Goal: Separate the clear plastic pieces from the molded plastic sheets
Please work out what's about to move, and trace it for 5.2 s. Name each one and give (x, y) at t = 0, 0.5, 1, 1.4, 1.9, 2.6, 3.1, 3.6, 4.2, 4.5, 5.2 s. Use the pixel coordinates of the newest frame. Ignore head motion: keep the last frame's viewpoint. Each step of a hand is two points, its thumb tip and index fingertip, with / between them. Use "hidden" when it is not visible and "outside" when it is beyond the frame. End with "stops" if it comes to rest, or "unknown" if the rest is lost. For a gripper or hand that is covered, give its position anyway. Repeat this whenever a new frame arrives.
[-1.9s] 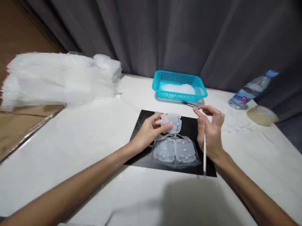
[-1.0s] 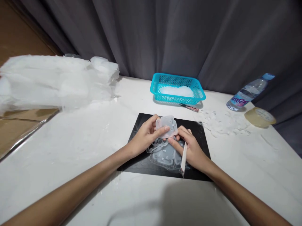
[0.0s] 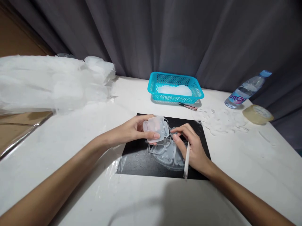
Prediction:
white craft knife: (187, 159) (188, 160) (186, 162) (188, 163) (187, 162) (184, 135) stops
pink thread snips: (188, 106) (188, 106) (188, 106) (188, 106) (188, 106) (188, 106) (188, 106) (186, 107) (179, 107) (167, 113) (164, 116)
clear square plastic piece: (155, 129) (159, 136) (159, 138) (159, 139) (159, 141) (162, 146) (165, 145) (165, 143) (160, 136) stops
left hand: (161, 138)/(161, 133) (165, 138)/(162, 140) (166, 135)/(165, 142) (164, 135)/(160, 143) (167, 137)/(163, 140) (169, 138)/(165, 137) (170, 136)/(165, 139) (169, 135)/(165, 137) (164, 129)/(160, 131) (162, 128)/(154, 134) (161, 129)/(155, 135)
right hand: (175, 136)/(172, 134) (172, 138)/(173, 143) (173, 138)/(174, 144) (174, 137)/(173, 138) (172, 139)/(172, 141) (182, 139)/(185, 128) (186, 110)/(187, 107) (184, 107)/(185, 109) (181, 114)/(173, 111) (176, 121)/(165, 119) (175, 125)/(163, 120)

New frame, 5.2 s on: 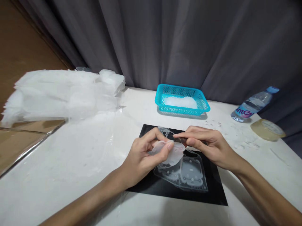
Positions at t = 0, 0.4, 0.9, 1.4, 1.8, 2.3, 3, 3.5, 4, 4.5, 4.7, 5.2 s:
pink thread snips: (185, 141) (180, 142) (178, 143) (176, 142) (178, 142) (185, 136) (180, 141) (179, 139) (176, 142) (174, 143) stops
clear square plastic piece: (169, 152) (169, 152) (169, 153) (169, 152) (169, 152) (165, 146) (164, 150) (167, 154) stops
left hand: (172, 145)/(165, 150) (171, 146)/(165, 150) (171, 146)/(164, 151) (171, 147)/(164, 151) (171, 145)/(164, 150) (173, 139)/(171, 137) (171, 144)/(168, 147) (176, 142)/(170, 147) (177, 145)/(173, 148) stops

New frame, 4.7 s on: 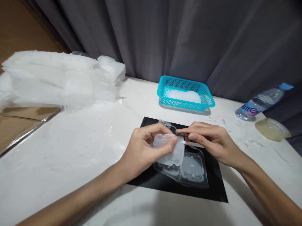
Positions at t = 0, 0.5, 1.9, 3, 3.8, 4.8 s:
pink thread snips: (185, 135) (185, 135) (194, 123) (196, 121) (195, 120) (191, 134)
clear square plastic piece: (169, 149) (169, 150) (169, 144) (175, 145) (174, 146) (175, 149)
left hand: (178, 140)/(174, 144) (177, 140)/(174, 144) (177, 133)/(173, 137) (181, 136)/(176, 138) (182, 142)/(180, 137) (179, 137)/(176, 142)
right hand: (189, 137)/(177, 132) (188, 137)/(177, 133) (192, 122)/(187, 120) (194, 122)/(190, 117) (192, 122)/(186, 118) (194, 137)/(182, 130)

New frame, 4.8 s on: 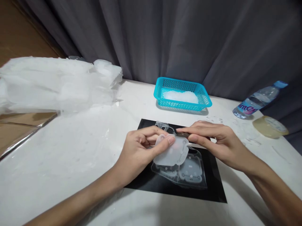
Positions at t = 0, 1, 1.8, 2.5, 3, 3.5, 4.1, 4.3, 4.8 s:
white craft knife: (194, 145) (194, 145) (194, 145) (184, 145) (215, 131) (215, 141) (206, 145) (207, 151) (203, 153)
pink thread snips: (186, 135) (190, 123) (193, 123) stops
clear molded plastic sheet: (179, 167) (179, 167) (179, 167) (179, 167) (172, 158) (171, 147) (165, 141) (164, 142) (161, 141)
clear square plastic piece: (171, 151) (171, 151) (185, 132) hidden hidden hidden hidden hidden hidden
clear square plastic piece: (191, 168) (191, 168) (191, 168) (191, 168) (183, 156) (182, 150) (176, 145) (174, 145) (172, 144)
left hand: (175, 139)/(172, 144) (177, 143)/(173, 147) (178, 145)/(174, 137) (166, 143)/(165, 145) (161, 132)/(160, 134) (177, 160)/(178, 146) (167, 157)/(178, 141) (166, 158)/(174, 141) (173, 156)/(175, 142)
right hand: (190, 138)/(178, 131) (188, 124)/(183, 118) (191, 123)/(189, 126) (188, 148)/(192, 144) (214, 142)/(218, 143) (198, 153)/(203, 153) (191, 153)/(187, 156) (185, 158)/(185, 158) (181, 156)/(180, 156)

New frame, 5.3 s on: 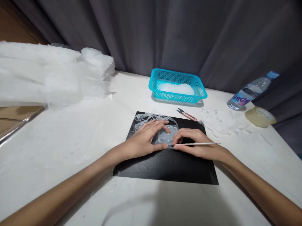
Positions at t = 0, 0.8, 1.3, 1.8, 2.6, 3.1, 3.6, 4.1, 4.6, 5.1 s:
white craft knife: (195, 144) (198, 157) (199, 165) (195, 158) (221, 114) (218, 142) (195, 153) (204, 165) (205, 146) (197, 159)
clear molded plastic sheet: (156, 131) (157, 131) (158, 131) (158, 129) (177, 123) (176, 130) (172, 129) (171, 135) (172, 137) (177, 139)
clear square plastic piece: (167, 135) (168, 135) (168, 133) (168, 130) (167, 129) (167, 128) (165, 131) (160, 133) (162, 132) (164, 128)
left hand: (168, 146)/(169, 134) (169, 146)/(169, 134) (170, 145)/(169, 129) (174, 136)/(174, 147) (164, 140)/(164, 150) (173, 138)/(171, 127) (170, 131)/(167, 133) (168, 125)/(165, 130) (167, 121)/(164, 125) (168, 121)/(160, 119)
right hand: (175, 148)/(175, 147) (178, 149)/(177, 152) (176, 148)/(168, 141) (177, 144)/(170, 137) (202, 108)/(198, 111) (188, 138)/(177, 136) (178, 135)/(178, 131) (183, 134)/(181, 140) (187, 129)/(185, 127) (174, 139)/(179, 137)

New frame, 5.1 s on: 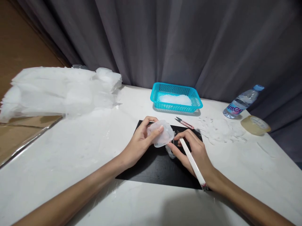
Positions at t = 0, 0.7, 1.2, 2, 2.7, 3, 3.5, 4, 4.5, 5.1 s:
white craft knife: (193, 163) (190, 167) (203, 149) (196, 163) (194, 151) (192, 153) (197, 153) (202, 153) (203, 161) (208, 169)
clear molded plastic sheet: (170, 142) (169, 139) (176, 135) (167, 154) (169, 152) (169, 155) (169, 150) (174, 148) stops
clear square plastic piece: (160, 134) (162, 137) (160, 134) (156, 136) (155, 140) (157, 143) (149, 131) (157, 145) (159, 147) (164, 142)
left hand: (166, 128)/(159, 127) (172, 140)/(163, 131) (167, 139)/(165, 137) (166, 137)/(160, 137) (163, 146)/(160, 142) (167, 141)/(163, 144) (156, 127)/(151, 130) (168, 138)/(166, 143) (169, 141)/(168, 145) (166, 144)/(170, 145)
right hand: (172, 145)/(176, 143) (179, 142)/(176, 145) (184, 133)/(185, 137) (171, 147)/(173, 145) (175, 141)/(174, 139) (169, 144)/(167, 147) (178, 138)/(180, 143) (179, 135)/(175, 137) (172, 148)/(173, 149) (178, 149)/(174, 146)

